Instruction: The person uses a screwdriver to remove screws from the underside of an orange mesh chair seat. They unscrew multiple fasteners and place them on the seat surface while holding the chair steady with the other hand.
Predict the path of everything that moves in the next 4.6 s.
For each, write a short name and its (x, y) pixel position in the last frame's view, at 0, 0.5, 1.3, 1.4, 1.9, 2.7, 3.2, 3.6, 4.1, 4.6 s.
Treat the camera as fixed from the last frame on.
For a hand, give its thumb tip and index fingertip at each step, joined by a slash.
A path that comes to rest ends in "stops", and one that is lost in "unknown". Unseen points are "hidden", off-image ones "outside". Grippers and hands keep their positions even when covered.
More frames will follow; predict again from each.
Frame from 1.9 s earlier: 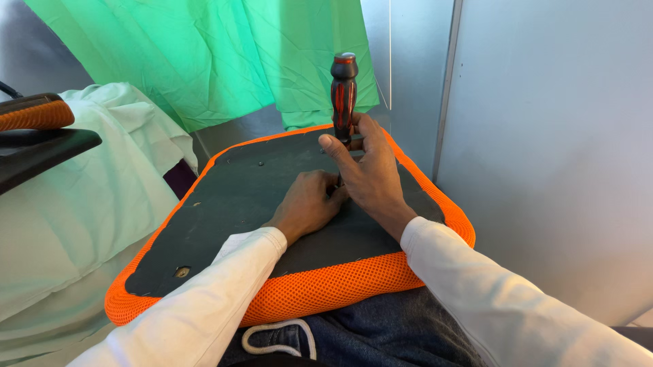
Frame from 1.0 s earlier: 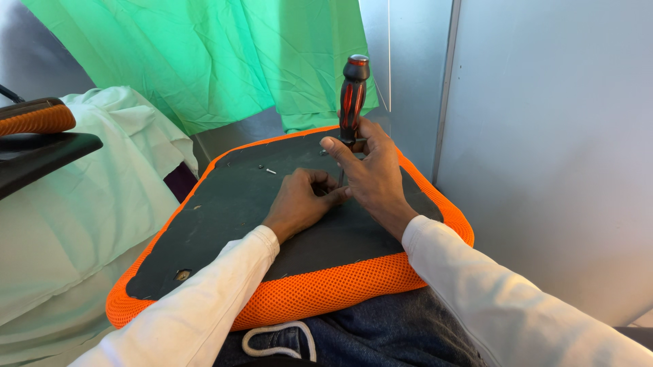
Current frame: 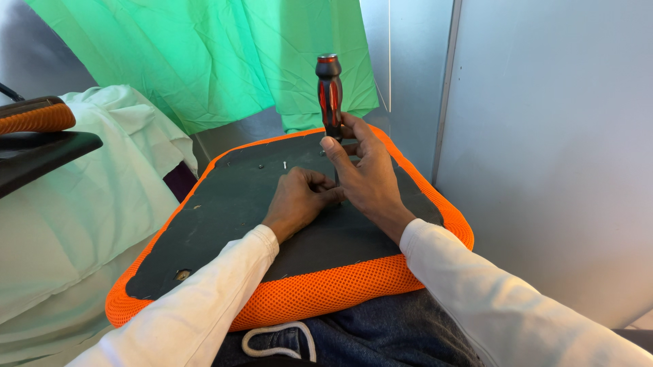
red and black screwdriver: (333, 122) (349, 122) (331, 121) (331, 121) (330, 122) (330, 121) (340, 119) (326, 122) (336, 120) (343, 119)
left hand: (342, 192)/(334, 195) (346, 195)/(337, 190) (348, 188)/(343, 185) (347, 187)/(342, 187) (346, 185)/(344, 187) (343, 188)/(334, 195) (343, 190)/(336, 190) (344, 189)/(338, 192) (346, 193)/(342, 191) (345, 191)/(341, 186)

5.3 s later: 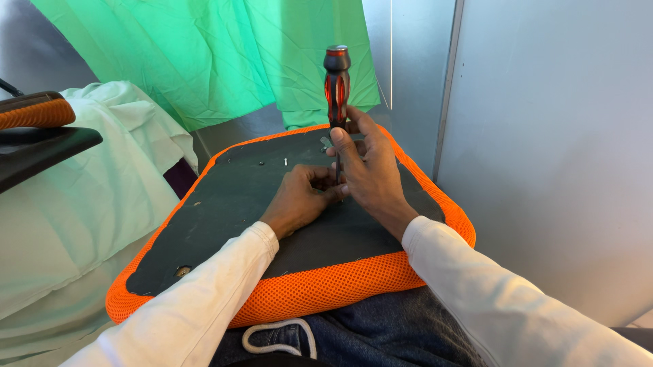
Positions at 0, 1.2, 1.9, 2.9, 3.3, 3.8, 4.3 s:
red and black screwdriver: (338, 116) (340, 115) (348, 117) (366, 115) (371, 115) stops
left hand: (348, 188)/(345, 185) (347, 186)/(347, 181) (347, 198)/(344, 189) (326, 183)/(326, 181) (310, 177)/(321, 178) (279, 158)/(295, 150) (238, 147)/(254, 134)
right hand: (331, 130)/(340, 107) (339, 127)/(342, 103) (331, 131)/(336, 113) (348, 124)/(354, 107) (355, 121)/(358, 108) (358, 119)/(359, 113) (358, 120)/(358, 120)

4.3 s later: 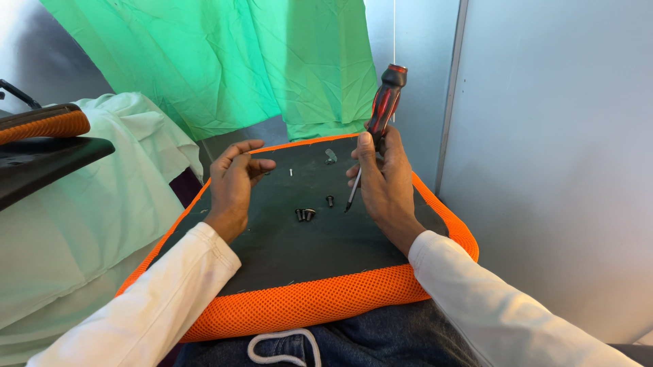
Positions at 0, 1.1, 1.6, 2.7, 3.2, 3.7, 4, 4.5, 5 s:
red and black screwdriver: (377, 128) (401, 167) (401, 176) (388, 194) (387, 198) (397, 172) (402, 165) (409, 172) (431, 191)
orange mesh chair seat: (300, 224) (298, 225) (299, 225) (282, 223) (281, 226) (283, 224) (283, 224) (285, 224) (303, 220)
left hand: (245, 157)/(261, 144) (251, 227)/(227, 202) (220, 223)/(191, 215) (195, 210)/(180, 196) (209, 217)/(203, 210) (244, 287)/(248, 238) outside/(260, 246) (163, 334)/(241, 249) (183, 300)/(247, 230)
right hand: (362, 133)/(362, 132) (384, 184)/(407, 181) (385, 190)/(394, 186) (368, 208)/(368, 206) (365, 210)/(372, 209) (381, 178)/(388, 184) (384, 174)/(385, 172) (391, 183)/(395, 182) (406, 201)/(415, 200)

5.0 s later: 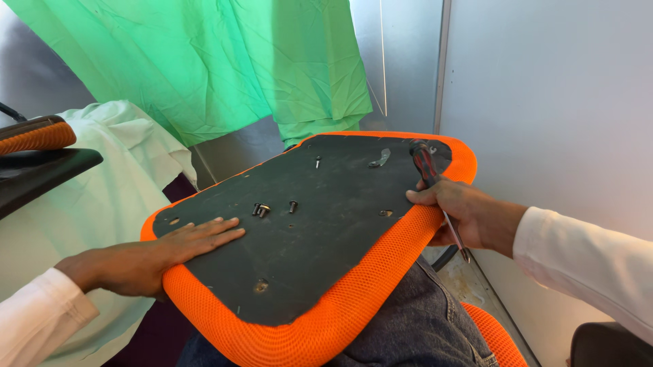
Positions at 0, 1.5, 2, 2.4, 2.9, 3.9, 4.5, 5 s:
red and black screwdriver: (433, 181) (447, 155) (451, 157) (465, 178) (469, 198) (393, 157) (362, 159) (345, 168)
orange mesh chair seat: (304, 217) (303, 216) (303, 217) (303, 222) (300, 226) (309, 231) stops
left hand: (187, 303)/(248, 229) (198, 266)/(220, 219) (195, 261)/(216, 216) (185, 245)/(212, 208) (172, 246)/(197, 218) (319, 278)/(336, 247) (313, 270)/(307, 264) (310, 269)/(297, 272)
right hand: (408, 193)/(416, 192) (432, 167)/(441, 153) (438, 174)/(440, 157) (449, 193)/(452, 176) (451, 212)/(459, 189) (381, 154)/(389, 183) (345, 167)/(339, 175) (333, 183)/(325, 182)

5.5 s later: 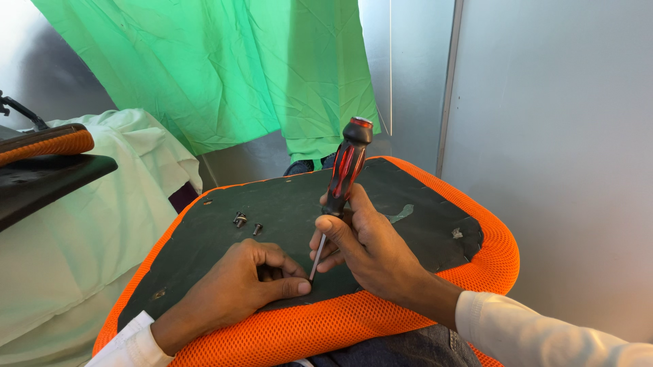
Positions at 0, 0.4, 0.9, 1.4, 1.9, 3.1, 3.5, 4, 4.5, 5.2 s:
red and black screwdriver: (338, 194) (337, 194) (337, 196) (327, 200) (295, 191) (291, 191) (289, 191) (296, 190) (296, 191) (283, 197)
left hand: (307, 288)/(301, 287) (305, 287)/(303, 285) (306, 288)/(299, 288) (308, 288)/(303, 285) (304, 284)/(307, 279) (311, 283)/(305, 281) (315, 284)/(298, 288) (310, 275)/(312, 269) (314, 277)/(304, 274) (311, 279)/(313, 275)
right hand: (321, 217)/(322, 204) (320, 218)/(324, 205) (317, 217)/(323, 204) (304, 231)/(318, 209) (282, 221)/(294, 210) (283, 195)/(287, 148) (270, 212)/(281, 179) (290, 209)/(289, 175) (295, 214)/(291, 188) (303, 203)/(278, 200)

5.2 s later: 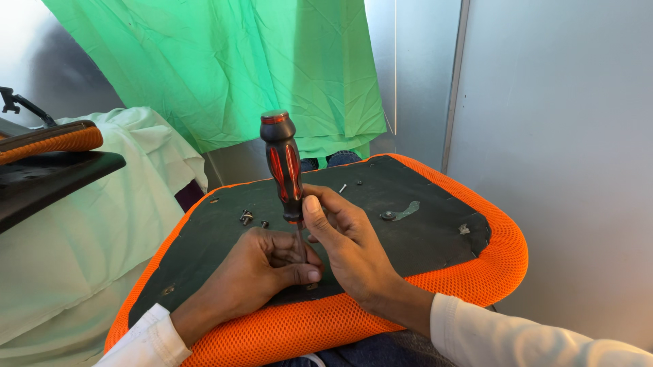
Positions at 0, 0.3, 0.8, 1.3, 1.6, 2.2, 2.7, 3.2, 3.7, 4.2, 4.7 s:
red and black screwdriver: (290, 194) (306, 188) (310, 186) (305, 188) (307, 187) (310, 189) (306, 187) (315, 185) (308, 186) (310, 189) (303, 188)
left hand: (316, 275)/(319, 271) (318, 277)/(317, 267) (316, 273)/(317, 265) (315, 270)/(326, 255) (316, 271)/(319, 263) (314, 263)/(330, 254) (316, 267)/(322, 258) (320, 274)/(313, 264) (316, 271)/(320, 262) (311, 263)/(328, 253) (322, 269)/(315, 259)
right hand: (310, 199)/(285, 196) (309, 205)/(288, 204) (313, 201)/(287, 198) (319, 203)/(296, 204) (315, 202)/(285, 207) (321, 198)/(286, 208) (317, 200)/(282, 207) (313, 204)/(291, 194) (309, 209)/(288, 191) (317, 206)/(289, 190) (313, 208)/(283, 199)

